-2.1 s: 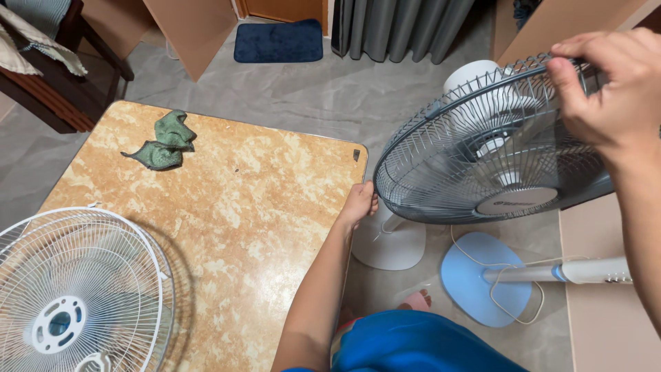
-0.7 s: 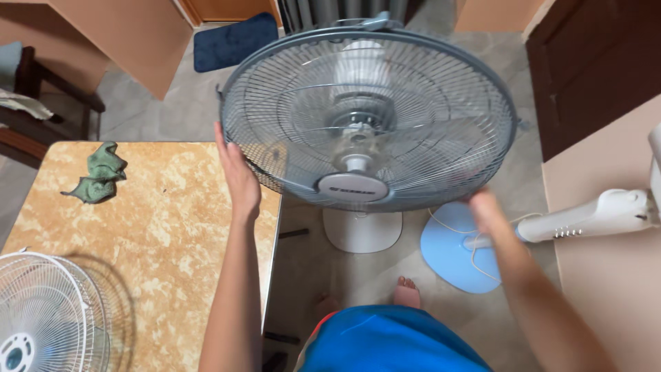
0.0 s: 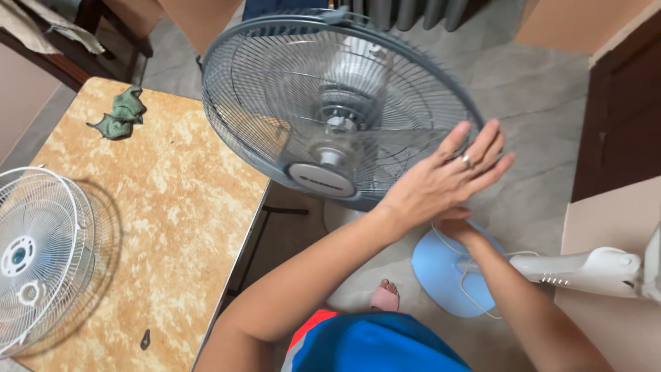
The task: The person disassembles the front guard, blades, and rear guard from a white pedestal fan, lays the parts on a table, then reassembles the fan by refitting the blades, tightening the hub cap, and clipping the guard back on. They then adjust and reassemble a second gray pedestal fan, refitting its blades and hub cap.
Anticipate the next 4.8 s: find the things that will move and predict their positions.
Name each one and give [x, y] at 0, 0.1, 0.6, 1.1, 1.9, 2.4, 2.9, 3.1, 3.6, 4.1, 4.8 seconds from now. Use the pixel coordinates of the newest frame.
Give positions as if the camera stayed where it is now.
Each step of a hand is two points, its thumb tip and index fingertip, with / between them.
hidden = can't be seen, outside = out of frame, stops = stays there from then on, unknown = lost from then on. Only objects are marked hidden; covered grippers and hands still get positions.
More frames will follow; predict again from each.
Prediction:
gray front fan guard: [333, 129] [329, 126] [327, 119] [325, 119] [361, 125] [365, 126] [357, 145] [339, 169] [243, 189] [160, 191] [129, 218]
gray pedestal fan with rear guard: [346, 101] [341, 99] [342, 97] [346, 99] [375, 98] [381, 99] [390, 98] stops
left hand: [463, 206]/[511, 152] [464, 186]/[501, 151] [457, 185]/[464, 170] [456, 181]/[461, 171] [235, 123]/[269, 116] [250, 141]/[278, 131] [229, 156]/[247, 147] [221, 170]/[248, 159] [140, 222]/[175, 210] [128, 217]/[159, 200] [172, 236]/[171, 231]
right hand: [424, 199]/[420, 185] [416, 203]/[410, 192] [402, 210]/[399, 204] [404, 214]/[400, 203] [521, 178]/[504, 153] [520, 182]/[527, 166] [519, 218]/[519, 181] [494, 232]/[493, 201] [384, 220]/[407, 190] [313, 193]/[343, 186] [221, 256]/[222, 235]

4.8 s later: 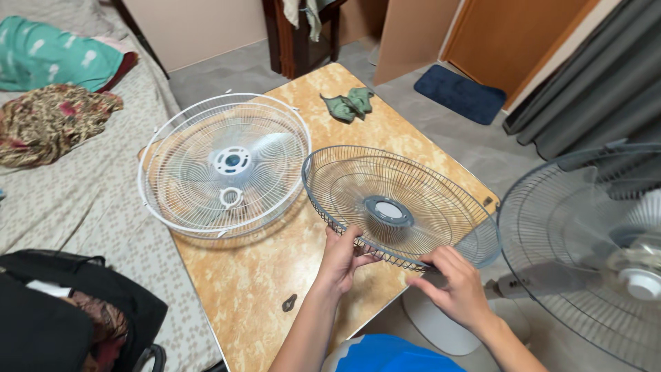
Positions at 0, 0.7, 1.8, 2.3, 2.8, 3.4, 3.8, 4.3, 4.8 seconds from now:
gray front fan guard: [398, 207] [390, 196] [396, 192] stops
white hub cap: [640, 283] [640, 283] [640, 283] [640, 283] [647, 282] outside outside [660, 283] outside
clear plastic fan blades: [635, 265] [635, 265] [635, 265] [635, 265] [649, 270] [649, 268] [653, 270] [650, 271] [653, 277]
left hand: [361, 229]/[349, 220] [349, 230]/[318, 214] [345, 236]/[330, 221] [494, 242]/[497, 222] [634, 251]/[643, 233] [636, 248]/[635, 232] [646, 258]/[641, 243] [629, 253]/[620, 242] [639, 255]/[631, 243]
right hand: [411, 281]/[426, 264] [458, 251]/[473, 235] [437, 252]/[464, 235] [613, 309]/[587, 301] [620, 285]/[603, 272] [595, 279]/[616, 295] [598, 290]/[616, 288] [617, 275]/[600, 280] [627, 294]/[620, 305]

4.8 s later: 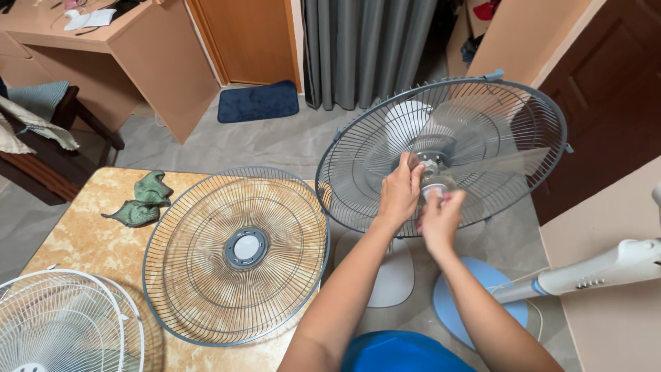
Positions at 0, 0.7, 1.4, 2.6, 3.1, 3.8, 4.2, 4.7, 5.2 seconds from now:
white hub cap: [435, 192] [430, 191] [432, 193] [432, 193] [431, 195] [432, 195] [444, 209] [488, 192] hidden
clear plastic fan blades: [434, 176] [430, 173] [433, 175] [432, 175] [432, 175] [432, 175] [430, 180] [425, 176] [419, 180]
left hand: [421, 163]/[412, 157] [420, 160]/[410, 152] [422, 160]/[412, 151] [424, 160]/[415, 153] [424, 160]/[414, 150] [424, 160]/[414, 151] [413, 162]/[403, 152] [429, 199]/[386, 153] [420, 197]/[382, 157]
right hand: [439, 187]/[442, 194] [441, 188]/[439, 196] [424, 203]/[447, 192] [424, 192]/[442, 191] [420, 200]/[440, 190] [439, 189]/[433, 196] [456, 205]/[449, 202] [477, 192]/[483, 178] [428, 195]/[444, 173]

